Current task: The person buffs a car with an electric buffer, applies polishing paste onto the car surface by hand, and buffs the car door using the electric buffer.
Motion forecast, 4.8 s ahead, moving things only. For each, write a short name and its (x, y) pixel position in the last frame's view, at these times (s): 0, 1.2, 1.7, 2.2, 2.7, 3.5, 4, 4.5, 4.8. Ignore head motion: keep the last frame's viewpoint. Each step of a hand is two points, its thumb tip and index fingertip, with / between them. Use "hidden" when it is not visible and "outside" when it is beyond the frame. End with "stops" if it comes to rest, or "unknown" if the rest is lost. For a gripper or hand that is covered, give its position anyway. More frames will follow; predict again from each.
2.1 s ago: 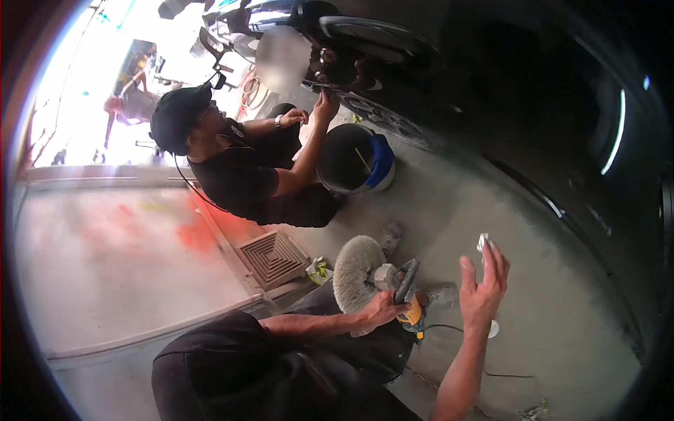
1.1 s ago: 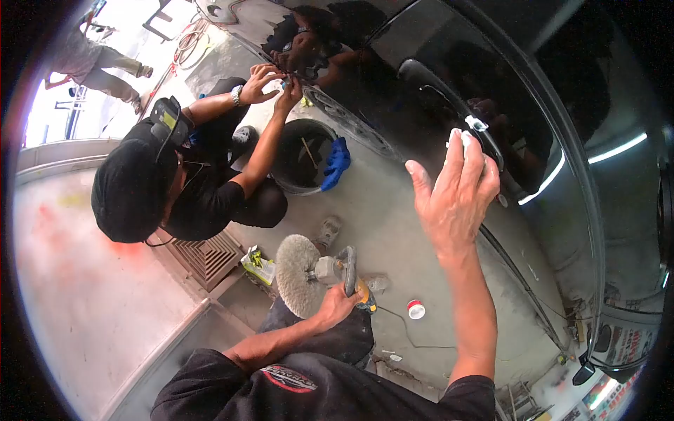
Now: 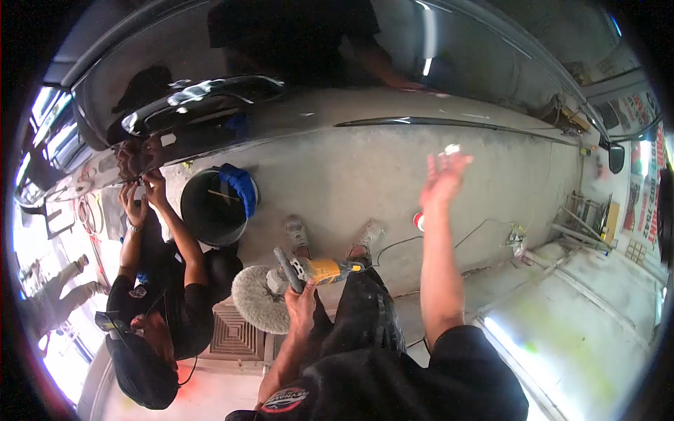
orange electric buffer with white wool pad: (284, 282) (274, 291) (268, 291) (277, 284) (279, 289) (270, 291) (267, 293) (281, 288) (287, 289)
left hand: (312, 278)/(308, 285) (314, 293)/(311, 289) (306, 289)/(303, 286) (314, 287)/(308, 291) (319, 293)/(314, 291) (310, 292)/(305, 288) (306, 293)/(302, 290) (318, 291)/(314, 292) (325, 292)/(318, 297)
right hand: (464, 158)/(457, 150) (173, 165)/(173, 104) (170, 171)/(149, 133) (271, 158)/(304, 112) (291, 162)/(324, 119) (152, 157)/(170, 97) (138, 194)/(130, 150) (408, 102)/(458, 90) (385, 131)/(421, 98)

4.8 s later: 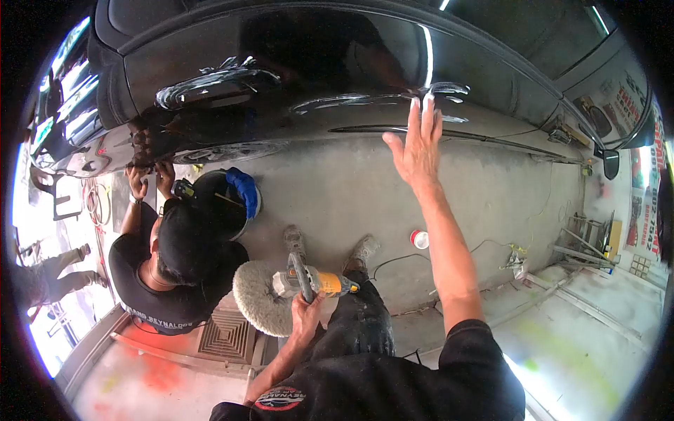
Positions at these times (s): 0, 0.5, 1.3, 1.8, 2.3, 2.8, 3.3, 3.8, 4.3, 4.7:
orange electric buffer with white wool pad: (286, 286) (288, 289) (412, 274) (424, 247) (370, 205) (400, 150) (526, 156) (551, 159) (447, 151) (510, 156)
left hand: (324, 291)/(318, 297) (336, 308)/(328, 305) (455, 354)/(441, 341) (468, 302)/(452, 290) (396, 272)/(377, 259) (438, 193)/(413, 192) (569, 183)/(562, 175) (583, 176)/(576, 165) (500, 197)/(477, 187) (560, 190)/(552, 171)
right hand: (389, 133)/(422, 105) (397, 134)/(417, 112) (427, 256)/(409, 252) (419, 332)/(437, 286) (360, 315)/(394, 279) (373, 288)/(410, 251) (469, 259)/(494, 236) (492, 246)/(512, 231) (419, 276)/(450, 242) (445, 265)/(472, 244)

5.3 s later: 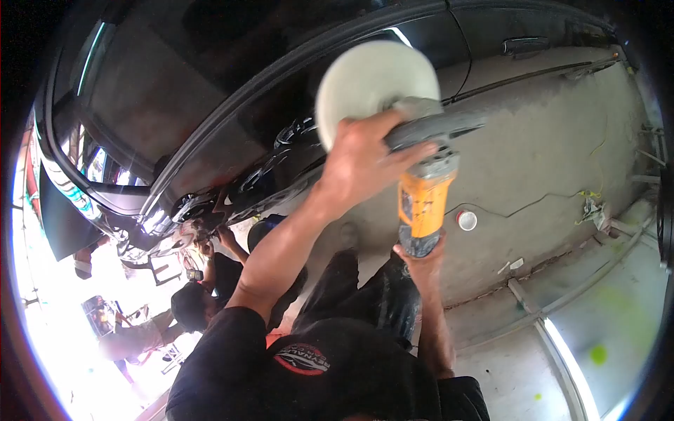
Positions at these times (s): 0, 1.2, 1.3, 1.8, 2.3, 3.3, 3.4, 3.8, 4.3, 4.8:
orange electric buffer with white wool pad: (412, 127) (466, 116) (459, 115) (492, 104) (495, 102) (494, 85) (497, 86) (370, 151) (378, 161) (443, 125)
left hand: (426, 150)/(407, 132) (491, 128)/(475, 106) (487, 131)/(471, 108) (525, 113)/(510, 94) (532, 112)/(514, 92) (530, 95)/(513, 79) (530, 95)/(513, 76) (374, 181)/(345, 174) (394, 185)/(371, 180) (463, 146)/(448, 128)
right hand: (394, 247)/(429, 224) (419, 220)/(452, 205) (415, 224)/(448, 207) (436, 208)/(467, 193) (448, 212)/(475, 196) (461, 209)/(494, 188) (465, 207)/(497, 187) (395, 251)/(425, 221) (378, 258)/(408, 232) (416, 227)/(446, 208)

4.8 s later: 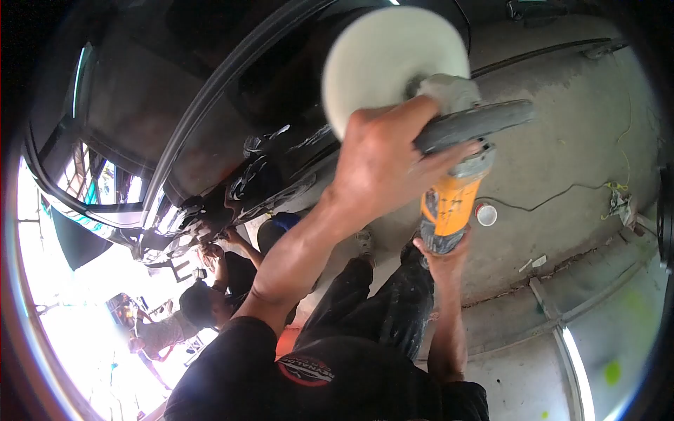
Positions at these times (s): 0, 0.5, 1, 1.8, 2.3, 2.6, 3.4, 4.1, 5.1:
orange electric buffer with white wool pad: (439, 116) (350, 166) (456, 89) (446, 80) (392, 103) (449, 69) (445, 77) (225, 222) (190, 257)
left hand: (459, 152)/(435, 125) (342, 214)/(306, 212) (482, 116)/(451, 91) (441, 93)/(403, 83) (371, 132)/(335, 136) (432, 80)/(397, 74) (420, 88)/(392, 67) (194, 277)/(188, 280) (174, 287)/(173, 292)
right hand: (414, 241)/(452, 217) (379, 271)/(414, 238) (426, 235)/(469, 208) (441, 239)/(490, 208) (432, 255)/(478, 214) (466, 245)/(515, 210) (465, 254)/(512, 222) (321, 305)/(337, 268) (259, 318)/(256, 284)

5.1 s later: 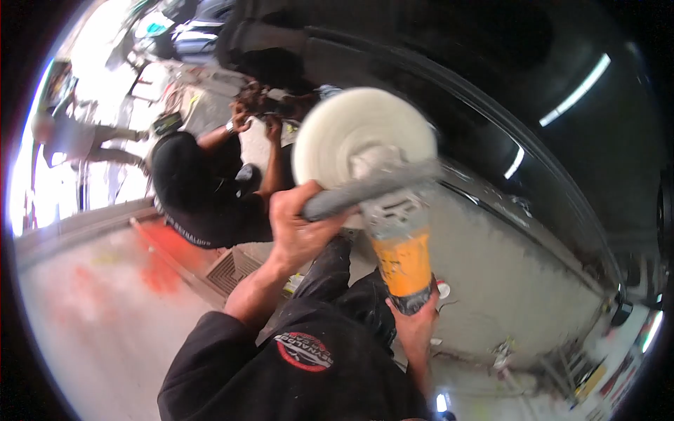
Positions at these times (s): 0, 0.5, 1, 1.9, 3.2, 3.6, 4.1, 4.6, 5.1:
orange electric buffer with white wool pad: (381, 181) (392, 189) (430, 204) (313, 144) (306, 122) (403, 155) (342, 123) (426, 176) (363, 136)
left hand: (348, 207)/(331, 207) (366, 213)/(351, 213) (420, 231)/(401, 227) (265, 142)/(254, 146) (246, 99)/(257, 107) (402, 121)/(394, 125) (320, 79)/(317, 93) (436, 143)/(425, 148) (335, 105)/(336, 112)
right hand: (388, 303)/(431, 279) (398, 304)/(437, 277) (421, 335)/(463, 309) (352, 304)/(406, 263) (387, 320)/(445, 255) (447, 355)/(496, 299) (431, 322)/(476, 256) (460, 369)/(511, 313) (433, 344)/(490, 282)

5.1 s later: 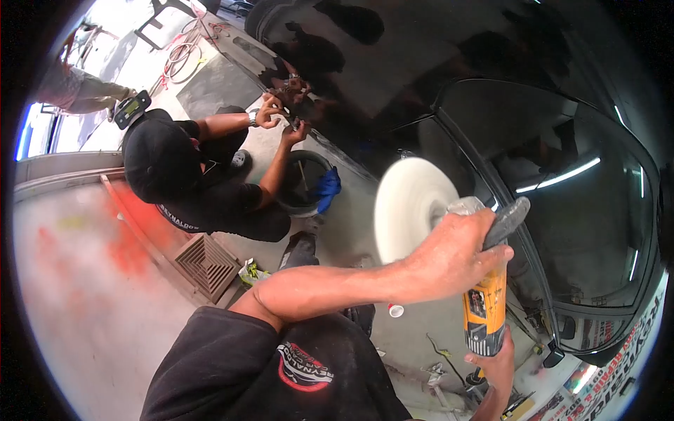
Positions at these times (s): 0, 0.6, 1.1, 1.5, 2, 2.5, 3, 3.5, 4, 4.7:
orange electric buffer with white wool pad: (460, 229) (417, 220) (445, 262) (438, 271) (412, 246) (387, 229) (427, 258) (385, 216) (356, 196) (347, 191)
left hand: (505, 253)/(491, 243) (417, 257)/(390, 244) (455, 310)/(446, 300) (453, 316)/(451, 307) (422, 301)/(414, 291) (394, 283)/(389, 272) (419, 302)/(422, 291) (380, 273)/(384, 263) (355, 253)/(353, 243) (344, 256)/(353, 244)
right hand: (462, 357)/(491, 323) (414, 334)/(451, 303) (408, 342)/(437, 325) (390, 332)/(414, 319) (362, 317)/(394, 307) (345, 302)/(379, 291) (366, 317)/(397, 315) (340, 291)/(376, 282) (323, 269)/(355, 256) (309, 249)/(338, 238)

